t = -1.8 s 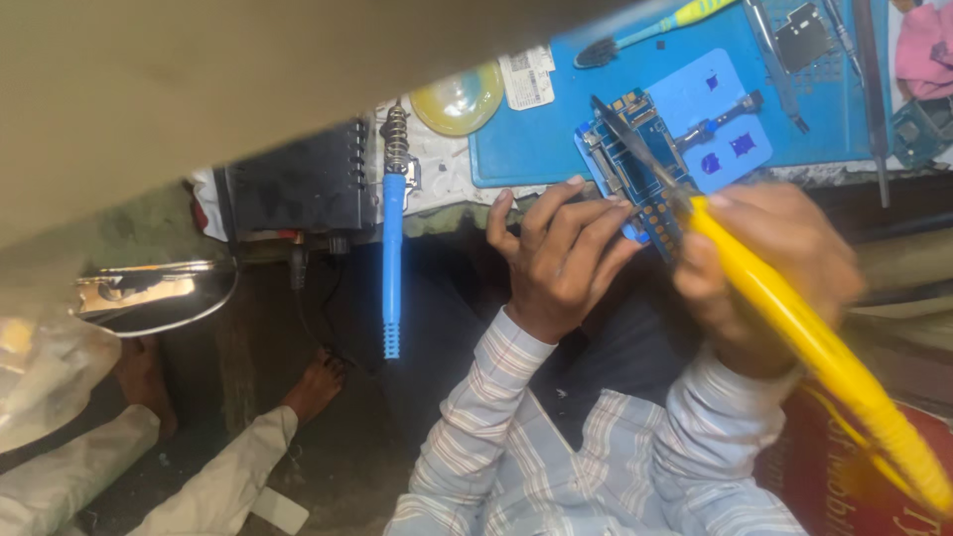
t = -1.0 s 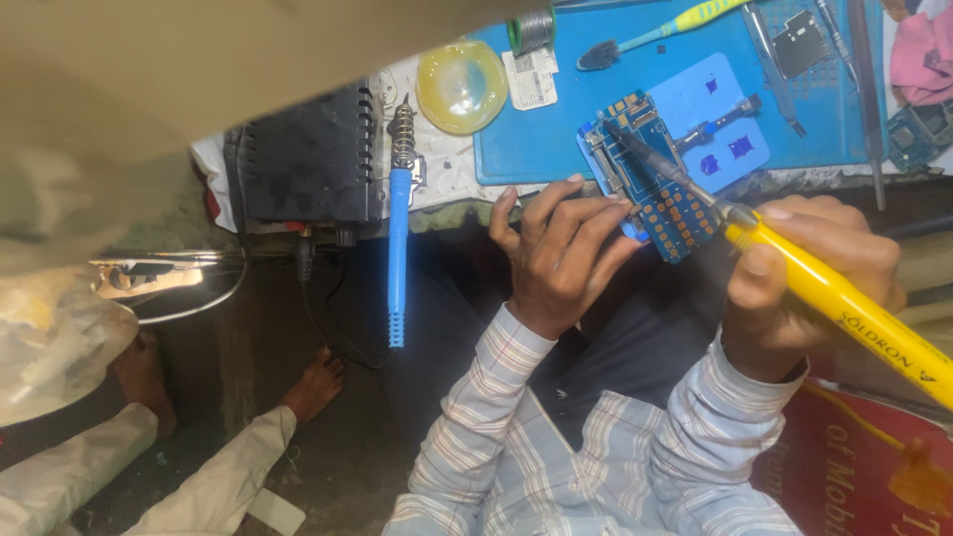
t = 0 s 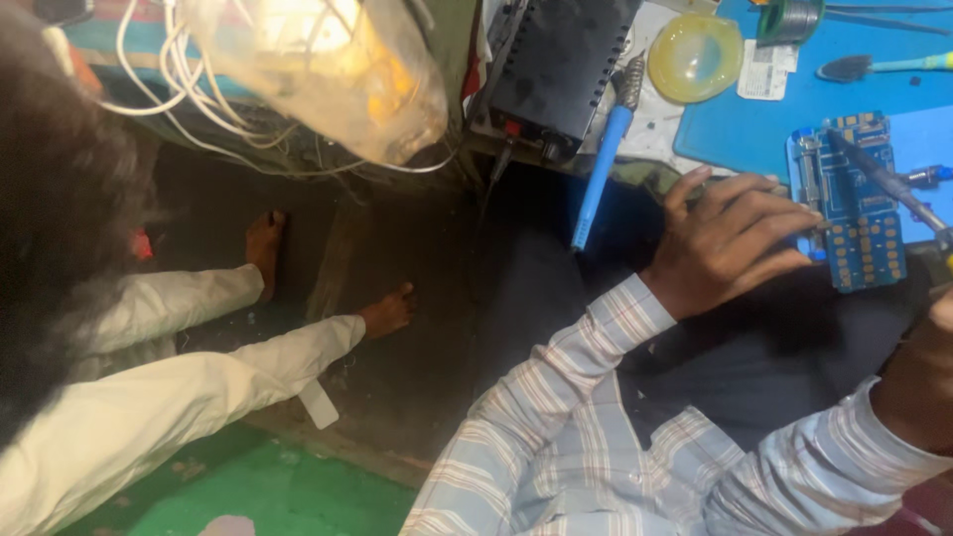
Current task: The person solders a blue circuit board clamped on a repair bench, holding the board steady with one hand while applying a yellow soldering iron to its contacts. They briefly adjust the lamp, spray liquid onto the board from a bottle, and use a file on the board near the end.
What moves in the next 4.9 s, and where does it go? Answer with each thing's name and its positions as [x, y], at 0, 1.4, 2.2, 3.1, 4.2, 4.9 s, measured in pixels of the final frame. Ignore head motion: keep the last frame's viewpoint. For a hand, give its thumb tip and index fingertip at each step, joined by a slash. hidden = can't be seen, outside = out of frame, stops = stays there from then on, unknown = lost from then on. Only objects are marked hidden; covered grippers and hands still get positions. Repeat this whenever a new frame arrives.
yellow soldering iron: [931, 223] [949, 286] [929, 325] [909, 343] [844, 345] outside
left hand: [807, 258]/[808, 216] [751, 225]/[776, 186] [781, 246]/[770, 203] stops
right hand: [922, 270]/[951, 265] [904, 271]/[945, 254] [876, 283]/[923, 261] [854, 291]/[901, 266] [805, 289]/[846, 267] [911, 316]/outside

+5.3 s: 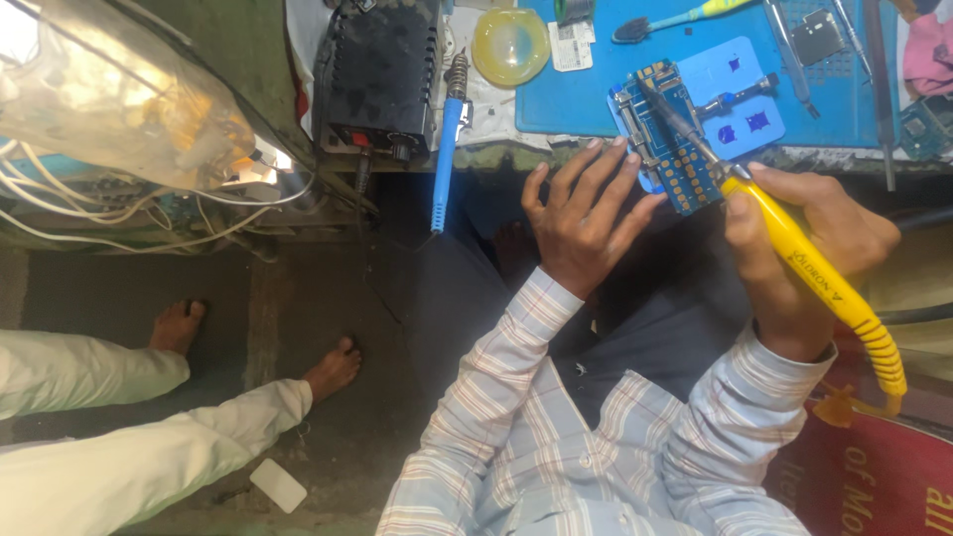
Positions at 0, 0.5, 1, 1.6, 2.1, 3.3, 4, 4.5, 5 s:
yellow soldering iron: [777, 226] [777, 225] [776, 228] [804, 214] [791, 236] [818, 186] [802, 228] [795, 232] [787, 230]
right hand: [736, 203]/[758, 179] [741, 194]/[758, 180] [738, 203]/[757, 183] [756, 192]/[776, 175] [756, 215]/[776, 191] [774, 185]/[787, 141] [775, 210]/[790, 189] [759, 211]/[778, 186] [750, 208]/[769, 183]

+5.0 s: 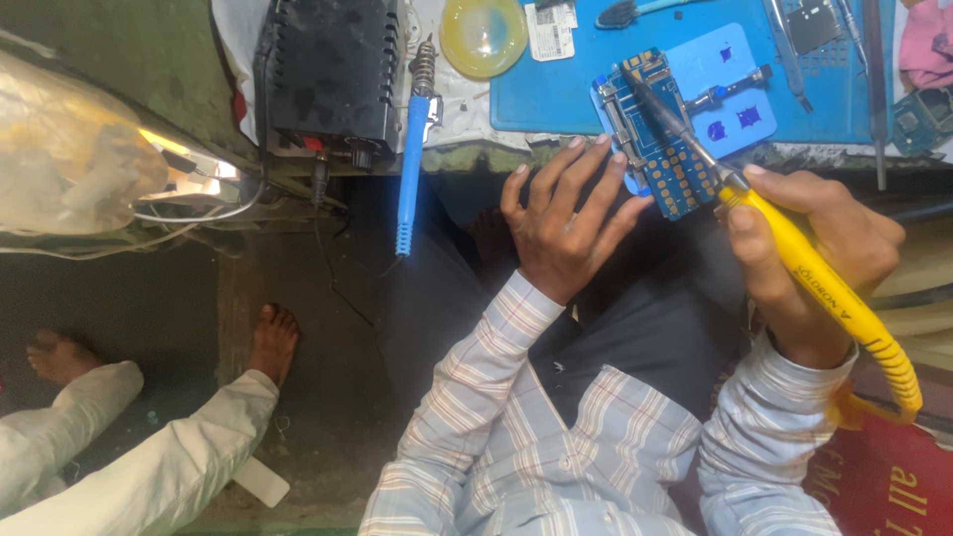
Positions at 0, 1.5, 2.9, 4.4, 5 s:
right hand: [737, 208]/[757, 180] [741, 220]/[762, 191] [735, 212]/[756, 200] [794, 224]/[785, 210] [763, 215]/[766, 201]

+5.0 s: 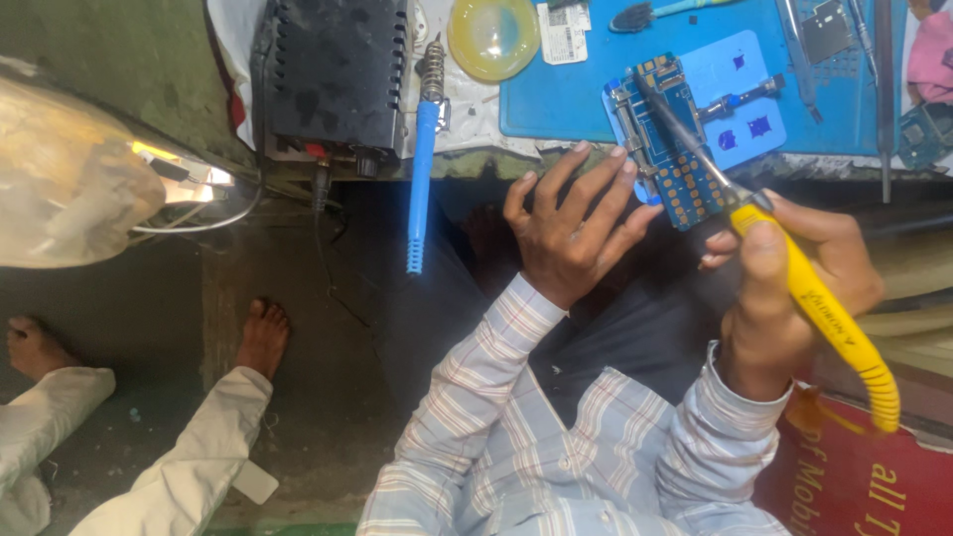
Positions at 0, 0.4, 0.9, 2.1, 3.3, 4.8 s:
yellow soldering iron: [768, 243] [749, 251] [748, 250] [776, 239] [784, 229] [798, 176]
right hand: [768, 225]/[769, 209] [732, 228]/[753, 203] [732, 230]/[750, 207] [785, 229]/[780, 225] [796, 220]/[787, 221] [836, 165]/[812, 167]

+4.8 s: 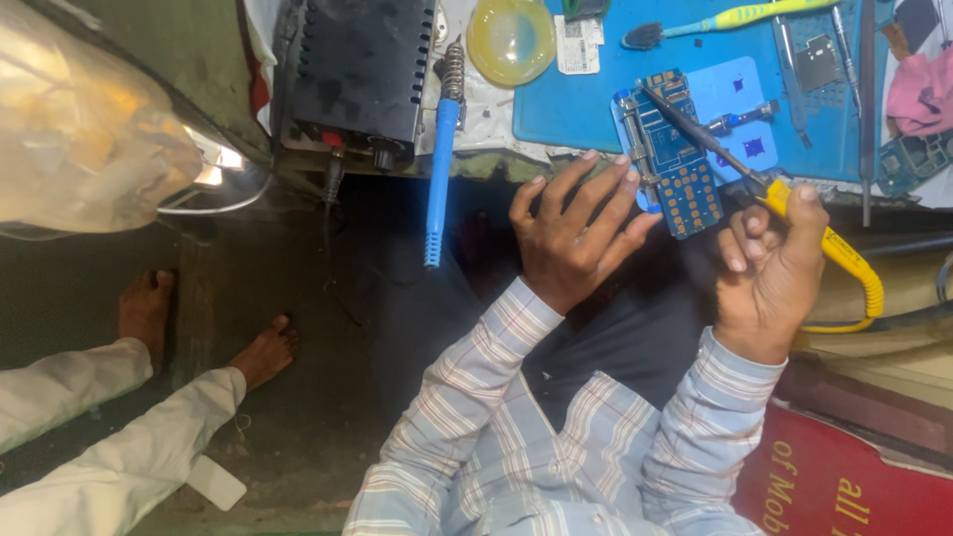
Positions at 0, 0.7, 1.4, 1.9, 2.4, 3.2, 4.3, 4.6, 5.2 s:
yellow soldering iron: [780, 199] [767, 208] [850, 291] [713, 305] [723, 283] [709, 262] [742, 186] [631, 40] [621, 38]
left hand: [650, 214]/[630, 177] [642, 208]/[625, 172] [599, 193]/[592, 181] [500, 396]/[495, 374] [470, 359]/[466, 344] [481, 342]/[475, 338] [583, 400]/[607, 396] [572, 391]/[596, 384] [565, 386]/[592, 373]
right hand: [816, 191]/[793, 192] [807, 217]/[780, 221] [843, 307]/[857, 278] [751, 312]/[715, 293] [763, 279]/[727, 268] [742, 270]/[720, 248] [690, 153]/[701, 137] [560, 26]/[580, 11] [548, 34]/[566, 5]

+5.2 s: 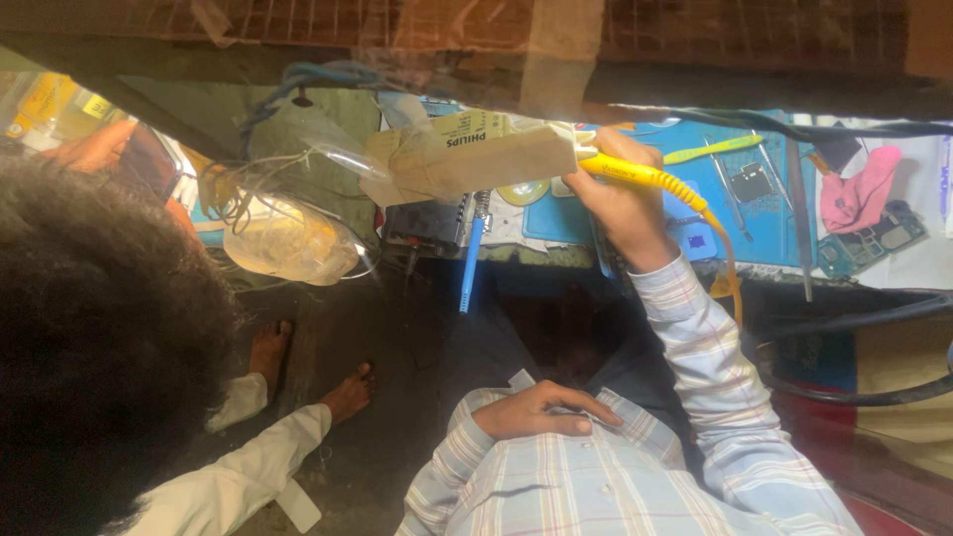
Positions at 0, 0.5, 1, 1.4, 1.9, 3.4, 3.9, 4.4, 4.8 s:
yellow soldering iron: [610, 167] [630, 169] [804, 272] [822, 288] [856, 296] [722, 311] [703, 310] [699, 313] [689, 312]
left hand: [587, 430]/[614, 424] [587, 431]/[616, 413] outside outside/[551, 528] outside [489, 325]/[429, 302] [488, 330]/[429, 308] stops
right hand: [560, 165]/[571, 148] [594, 161]/[604, 154] [824, 269]/[815, 266] [850, 291]/[835, 290] [887, 300]/[866, 298] [685, 283]/[700, 269] [661, 277]/[678, 266] [664, 286]/[680, 272] [656, 284]/[675, 272]

